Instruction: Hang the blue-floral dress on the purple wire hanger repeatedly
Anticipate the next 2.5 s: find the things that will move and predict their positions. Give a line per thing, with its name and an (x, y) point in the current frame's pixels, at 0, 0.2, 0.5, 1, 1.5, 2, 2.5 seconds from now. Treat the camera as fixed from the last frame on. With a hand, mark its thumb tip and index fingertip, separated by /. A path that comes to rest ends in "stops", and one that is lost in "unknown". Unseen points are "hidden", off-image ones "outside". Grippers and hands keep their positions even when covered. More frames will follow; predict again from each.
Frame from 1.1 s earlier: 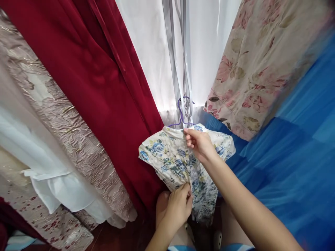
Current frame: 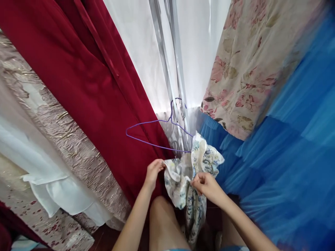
blue-floral dress: (193, 178) (200, 201) (200, 213) (211, 178) (189, 175) (183, 168) (186, 172)
left hand: (163, 159)/(163, 161) (197, 181)/(199, 188) (214, 218)/(213, 186) (197, 188)/(196, 174) (163, 176)/(166, 176) (146, 131)/(148, 130) (148, 139)/(149, 142)
right hand: (189, 178)/(196, 186) (195, 176)/(197, 190) (205, 206)/(210, 209) (219, 145)/(220, 146) (197, 134)/(192, 130) (200, 133)/(193, 131) (217, 133)/(219, 140)

